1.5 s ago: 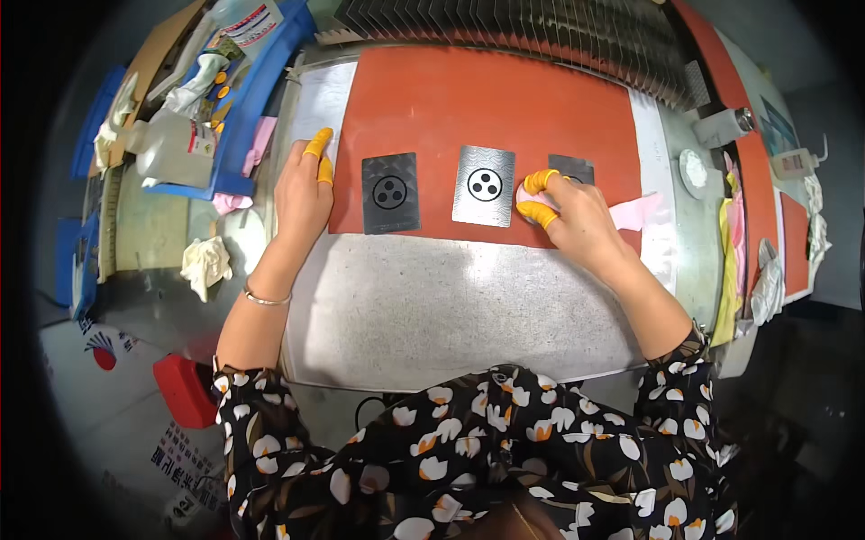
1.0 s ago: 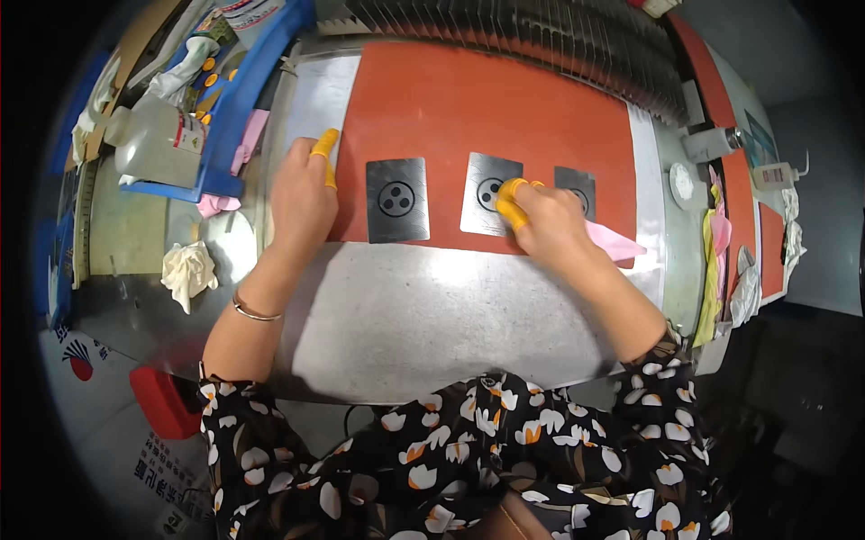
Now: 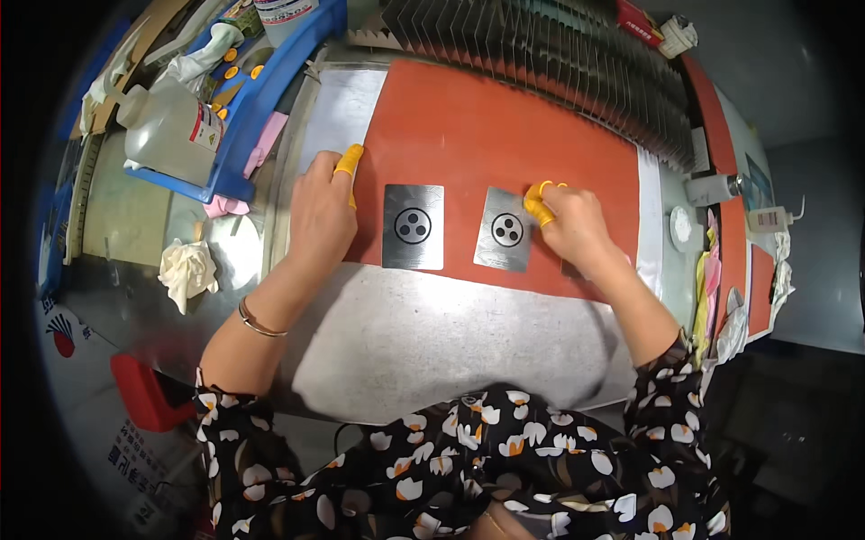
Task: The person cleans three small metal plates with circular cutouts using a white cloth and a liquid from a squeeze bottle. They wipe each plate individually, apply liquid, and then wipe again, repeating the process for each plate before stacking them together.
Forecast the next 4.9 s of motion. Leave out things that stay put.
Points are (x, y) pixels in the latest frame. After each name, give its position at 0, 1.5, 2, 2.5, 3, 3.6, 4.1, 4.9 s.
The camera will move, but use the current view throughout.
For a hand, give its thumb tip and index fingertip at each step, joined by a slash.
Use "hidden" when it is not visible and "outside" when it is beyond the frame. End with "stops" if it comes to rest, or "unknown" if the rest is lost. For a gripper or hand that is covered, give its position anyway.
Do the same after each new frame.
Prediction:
pink cloth pad: (543, 209) (510, 227) (543, 251) (473, 242) (442, 241) (444, 224) (445, 209) (488, 190)
left hand: (339, 189)/(347, 170) (346, 182)/(354, 161) (382, 226)/(372, 163) (388, 225)/(389, 178) (366, 212)/(392, 180) (364, 210)/(387, 174) (362, 211)/(378, 170) (365, 214)/(375, 171)
right hand: (526, 206)/(522, 196) (501, 223)/(500, 214) (530, 251)/(536, 247) (461, 248)/(470, 234) (440, 249)/(440, 240) (455, 229)/(460, 225) (442, 207)/(441, 203) (470, 188)/(468, 182)

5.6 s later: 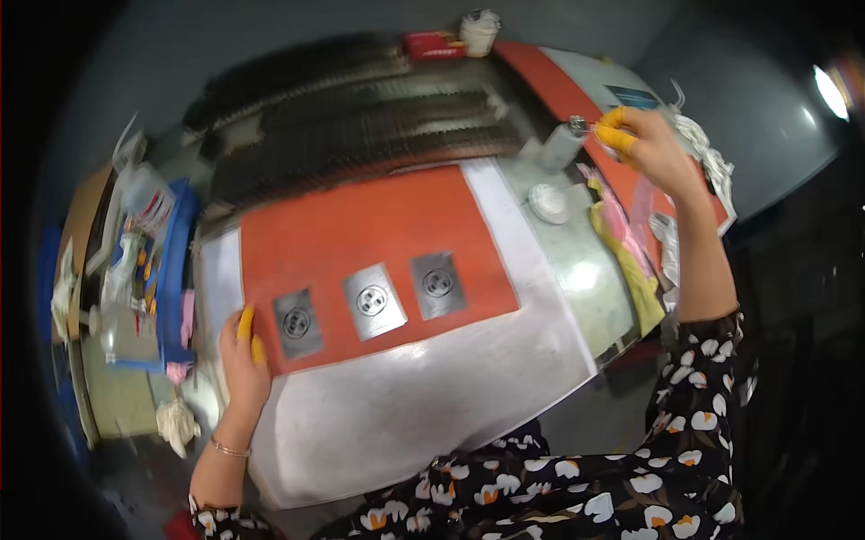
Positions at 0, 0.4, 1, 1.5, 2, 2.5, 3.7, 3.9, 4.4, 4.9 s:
pink cloth pad: (615, 142) (593, 125) (610, 177) (579, 199) (493, 285) (330, 329) (319, 289) (318, 282) (364, 294) (415, 306)
left hand: (257, 336)/(254, 305) (249, 337)/(248, 307) (248, 335)/(246, 306) (248, 338)/(247, 306) (264, 336)/(260, 311) (271, 333)/(264, 302) (274, 337)/(265, 304) (274, 337)/(265, 305) (268, 331)/(262, 302) (261, 335)/(259, 304)
right hand: (607, 135)/(608, 137) (598, 129)/(594, 125) (607, 171)/(610, 169) (571, 196)/(572, 192) (481, 293)/(479, 276) (326, 334)/(325, 327) (317, 292)/(314, 283) (315, 287)/(312, 280) (328, 255)/(334, 250) (409, 312)/(407, 308)

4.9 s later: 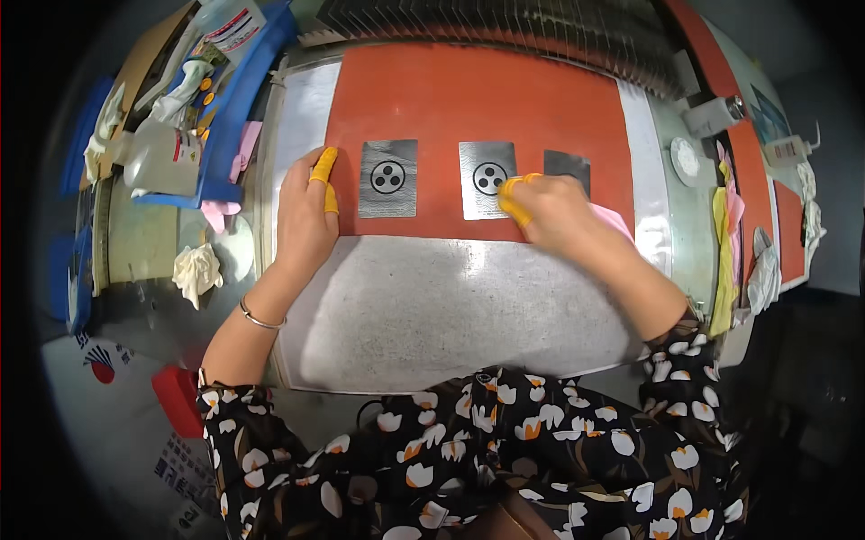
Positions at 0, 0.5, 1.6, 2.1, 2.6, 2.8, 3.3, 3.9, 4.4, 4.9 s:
pink cloth pad: (520, 202) (469, 207) hidden (659, 252) (591, 223) (597, 227) (611, 210) (634, 209) (650, 209) (653, 217)
left hand: (324, 191)/(332, 154) (326, 187)/(333, 152) (327, 192)/(333, 153) (319, 185)/(326, 151) (299, 185)/(312, 151) (298, 188)/(309, 152) (302, 192)/(314, 152) (302, 195)/(314, 156) (299, 191)/(312, 157) (296, 187)/(308, 153)
right hand: (511, 207)/(510, 201) (477, 208)/(476, 204) (482, 140)/(485, 135) (646, 217)/(640, 215) (554, 227)/(552, 221) (558, 231)/(558, 230) (568, 201)/(573, 200) (581, 174)/(582, 171) (626, 206)/(630, 202) (623, 210)/(626, 204)

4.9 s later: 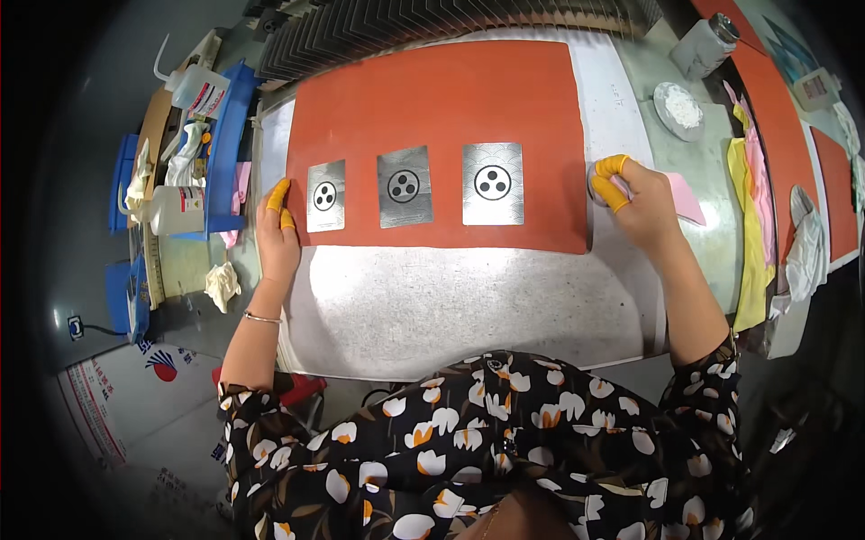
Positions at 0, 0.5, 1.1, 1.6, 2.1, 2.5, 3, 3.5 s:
pink cloth pad: (607, 186) (613, 191) (720, 207) (729, 223) stops
white cloth pad: (806, 247) (806, 247) (806, 247) (797, 255) (766, 409) (441, 427) (541, 462) (405, 432)
left hand: (282, 212)/(287, 183) (287, 213)/(290, 182) (284, 215)/(285, 184) (284, 204)/(284, 179) (503, 293)/(477, 191) (493, 379)/(488, 289) (505, 365)/(531, 332) (383, 408)/(335, 305)
right hand: (597, 182)/(601, 174) (602, 188)/(606, 182) (709, 198)/(711, 187) (794, 204)/(802, 190) (798, 347)/(804, 331) (495, 330)/(487, 289) (504, 407)/(543, 357) (357, 392)/(351, 387)

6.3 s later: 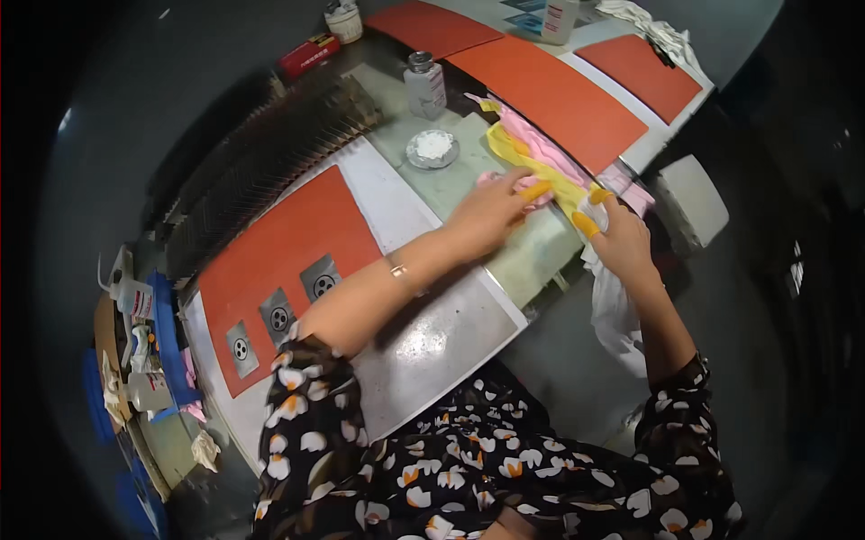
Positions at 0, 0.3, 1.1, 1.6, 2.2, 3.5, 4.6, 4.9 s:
white cloth pad: (611, 283) (602, 249) (404, 324) (373, 347) (306, 354) (520, 336) (522, 326) (526, 329)
small metal plate: (278, 319) (278, 319) (278, 319) (278, 319) (278, 319) (278, 319) (305, 297) (335, 356)
small metal plate: (322, 283) (322, 283) (322, 283) (322, 283) (322, 283) (332, 240) (394, 306) (394, 306)
left hand: (526, 222)/(544, 192) (571, 203)/(575, 192) (354, 377)/(339, 344) (327, 400)/(315, 370) (260, 382)/(235, 363) (350, 261)/(321, 207) (331, 318)/(296, 259) (369, 380)/(328, 311)
right hand: (581, 219)/(594, 205) (586, 217)/(599, 200) (346, 288)/(355, 264) (324, 323)/(327, 298) (243, 328)/(249, 307) (519, 282)/(505, 297) (530, 278)/(519, 268) (532, 278)/(518, 270)

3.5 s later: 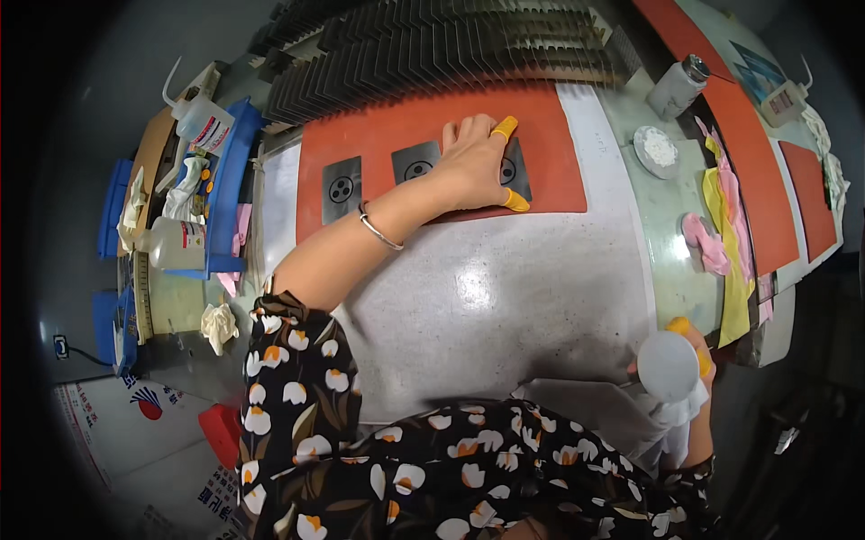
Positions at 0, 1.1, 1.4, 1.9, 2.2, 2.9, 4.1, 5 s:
white cloth pad: (662, 389) (646, 367) (648, 372) (652, 372) (646, 364) (599, 320) (573, 387) (496, 391)
small metal plate: (342, 189) (342, 189) (342, 189) (352, 189) (319, 244) (331, 304) stops
small metal plate: (418, 171) (456, 227) (460, 315) (442, 307) stops
small metal plate: (506, 170) (562, 292) stops
left hand: (515, 206)/(506, 125) (473, 265)/(472, 177) (484, 354)/(487, 262) (359, 215)/(355, 142) (343, 256)/(320, 191) (549, 386)/(549, 340) (438, 382)/(425, 346) (348, 327)/(311, 280)
right hand: (694, 345)/(664, 342) (684, 333)/(673, 314) (686, 335)/(672, 315) (690, 328)/(675, 313) (681, 328)/(671, 308) (554, 263)/(567, 245) (531, 354)/(550, 334) (449, 353)/(468, 337)

